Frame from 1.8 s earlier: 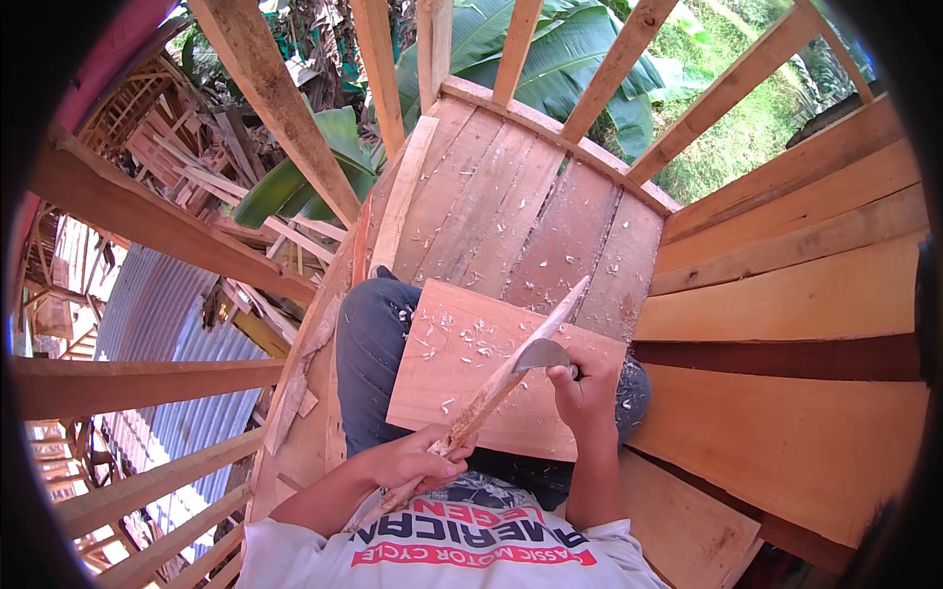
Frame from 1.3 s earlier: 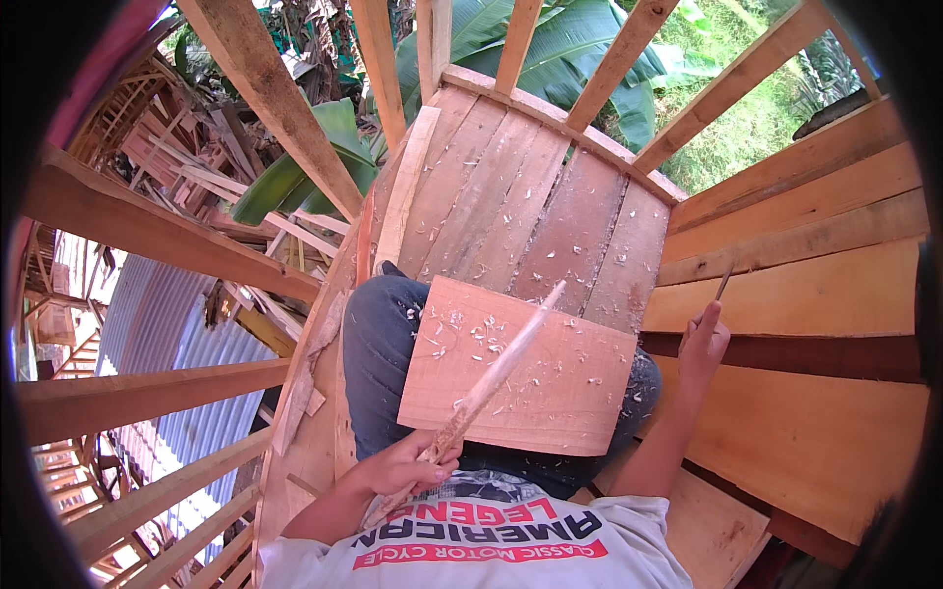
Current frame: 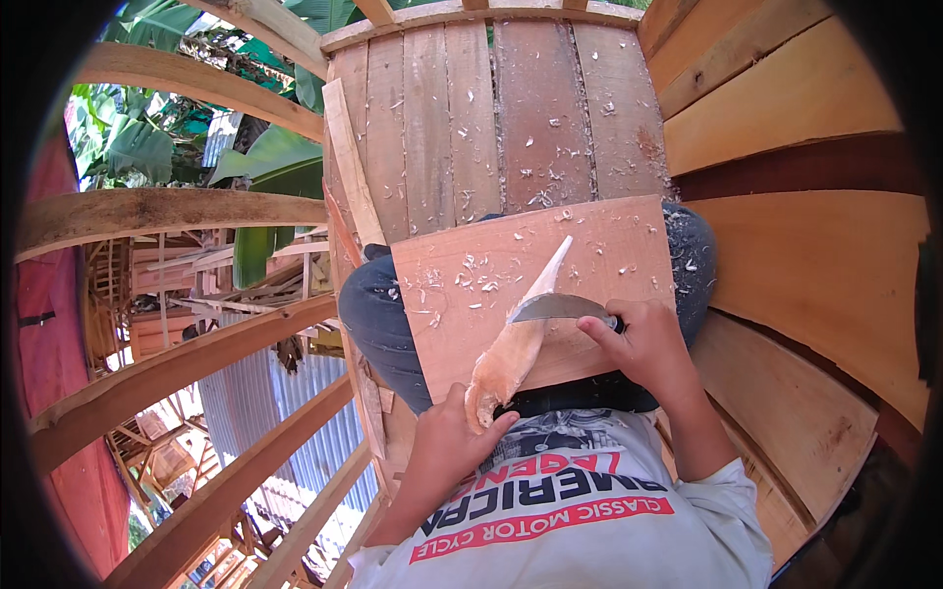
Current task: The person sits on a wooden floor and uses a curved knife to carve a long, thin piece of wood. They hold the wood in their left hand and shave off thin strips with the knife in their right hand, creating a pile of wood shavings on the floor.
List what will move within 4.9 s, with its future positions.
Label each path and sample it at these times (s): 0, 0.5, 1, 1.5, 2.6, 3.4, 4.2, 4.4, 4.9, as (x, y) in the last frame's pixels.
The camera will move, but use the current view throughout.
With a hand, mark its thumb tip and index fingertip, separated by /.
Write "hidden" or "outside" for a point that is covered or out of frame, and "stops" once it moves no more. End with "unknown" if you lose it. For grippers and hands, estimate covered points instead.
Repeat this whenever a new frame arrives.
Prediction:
long tapered piece of wood: (517, 339) (498, 364) (505, 365) (511, 364) (517, 367) (509, 362) stops
curved knife: (572, 308) (536, 354) (574, 260) (552, 312) (556, 305) (530, 362) (553, 313) (535, 361) (574, 294)
left hand: (514, 415)/(468, 400) (500, 434)/(459, 433) (502, 434)/(462, 431) (504, 433)/(467, 428) (503, 438)/(469, 419) (499, 431)/(480, 416) (497, 433)/(498, 421) stops
right hand: (579, 322)/(609, 328) (542, 368)/(590, 367) (574, 281)/(627, 292) (563, 316)/(613, 313) (564, 318)/(613, 312) (537, 375)/(587, 374) (557, 331)/(606, 332) (548, 371)/(593, 365) (573, 319)/(621, 325)

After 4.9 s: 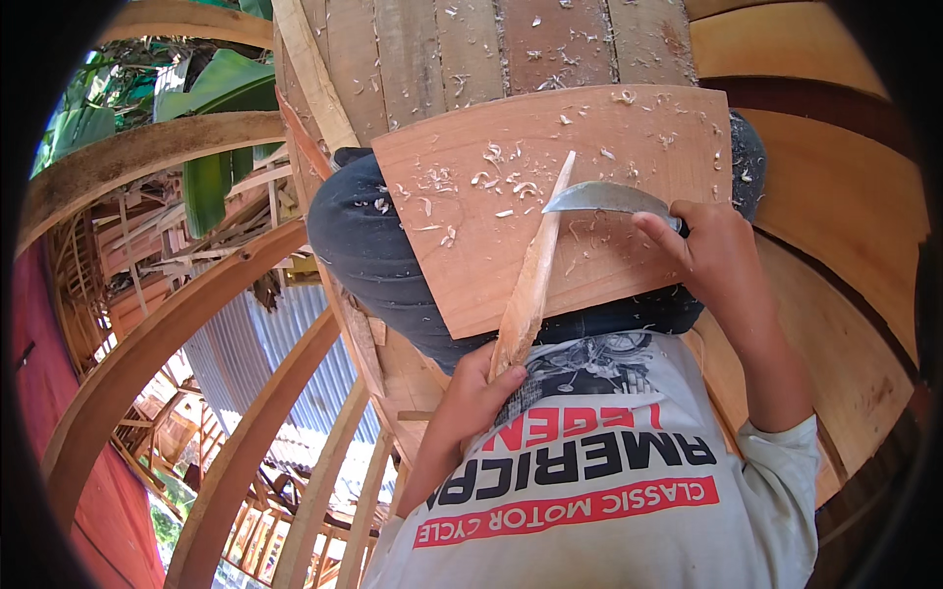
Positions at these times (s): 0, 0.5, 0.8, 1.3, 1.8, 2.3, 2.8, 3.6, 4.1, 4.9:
long tapered piece of wood: (530, 280) (529, 280) (531, 285) (537, 282) (545, 287) (543, 282) (518, 283) (658, 186) (646, 230) (624, 216)
curved knife: (622, 197) (586, 218) (630, 175) (605, 201) (588, 263) (617, 184) (616, 192) (697, 173) (717, 184) (699, 217)
left hand: (523, 368)/(526, 355) (517, 357)/(511, 378) (520, 365)/(531, 359) (532, 365)/(524, 342) (540, 364)/(520, 346) (541, 361)/(523, 342) (525, 383)/(516, 382) (659, 309)/(622, 311) (645, 336)/(613, 319) (597, 362)/(597, 289)
right hand: (628, 229)/(673, 238) (595, 243)/(645, 236) (633, 211)/(678, 225) (617, 224)/(664, 227) (601, 269)/(653, 255) (632, 193)/(687, 199) (633, 222)/(654, 225) (679, 198)/(673, 226) (728, 214)/(716, 208) (697, 252)/(714, 225)

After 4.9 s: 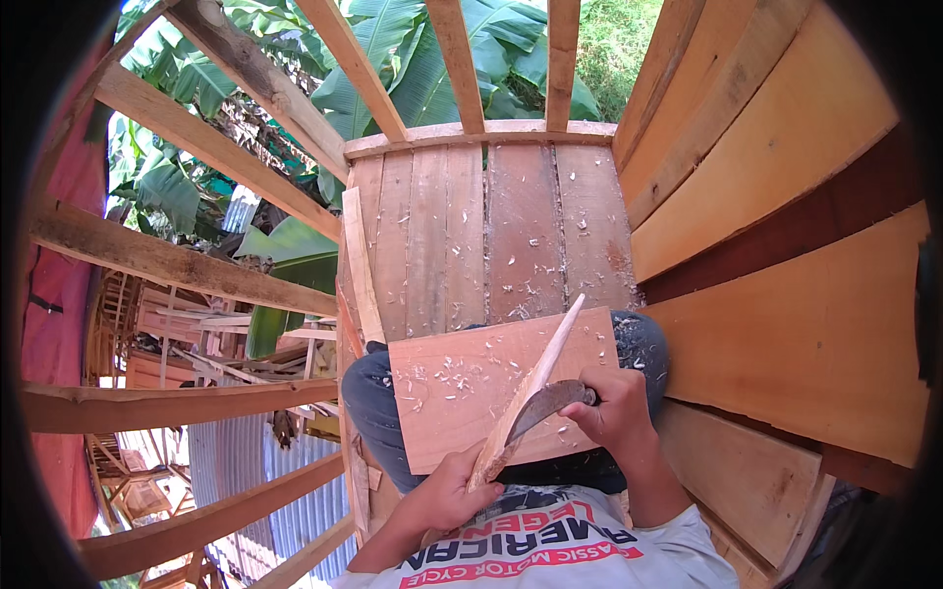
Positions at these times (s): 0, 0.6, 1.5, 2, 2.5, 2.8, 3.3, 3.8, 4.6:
long tapered piece of wood: (522, 401) (514, 412) (504, 337) (530, 377) (532, 370) (533, 395) (513, 394) (507, 385) (505, 406)
curved knife: (560, 395) (568, 341) (536, 367) (589, 348) (586, 374) (605, 340) (564, 358) (549, 372) (672, 282)
left hand: (497, 489)/(504, 446) (498, 501)/(505, 459) (512, 429)/(476, 389) (514, 451)/(519, 429) (515, 448)/(506, 438) (508, 476)/(498, 459) (490, 464)/(468, 446) (482, 451)/(453, 435) (474, 476)/(432, 461)
right hand: (545, 414)/(585, 399) (579, 330)/(620, 340) (519, 400)/(543, 392) (547, 384)/(542, 396) (582, 389)/(574, 391) (589, 361)/(634, 361) (565, 365)/(599, 370) (543, 388)/(575, 389) (656, 301)/(667, 334)

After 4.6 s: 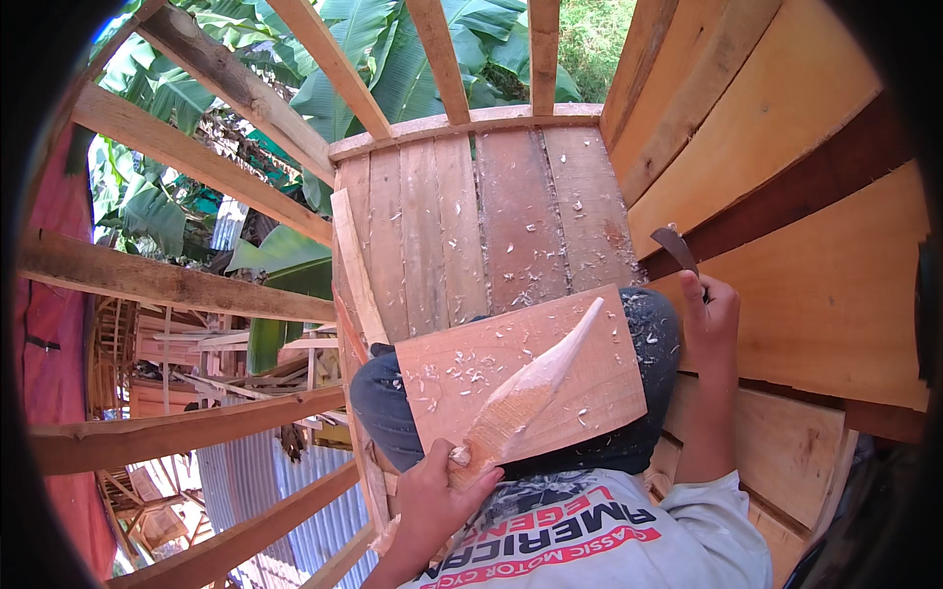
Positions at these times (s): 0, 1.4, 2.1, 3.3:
long tapered piece of wood: (525, 395) (483, 360) (515, 353) (500, 361)
curved knife: (682, 255) (575, 343) (551, 372) (529, 386)
left hand: (499, 470)/(454, 459) (492, 449)/(454, 445) (513, 447)/(473, 435) (500, 451)/(459, 447)
right hand: (670, 275)/(680, 308) (580, 355)/(618, 360) (551, 391)/(611, 368) (534, 401)/(585, 389)

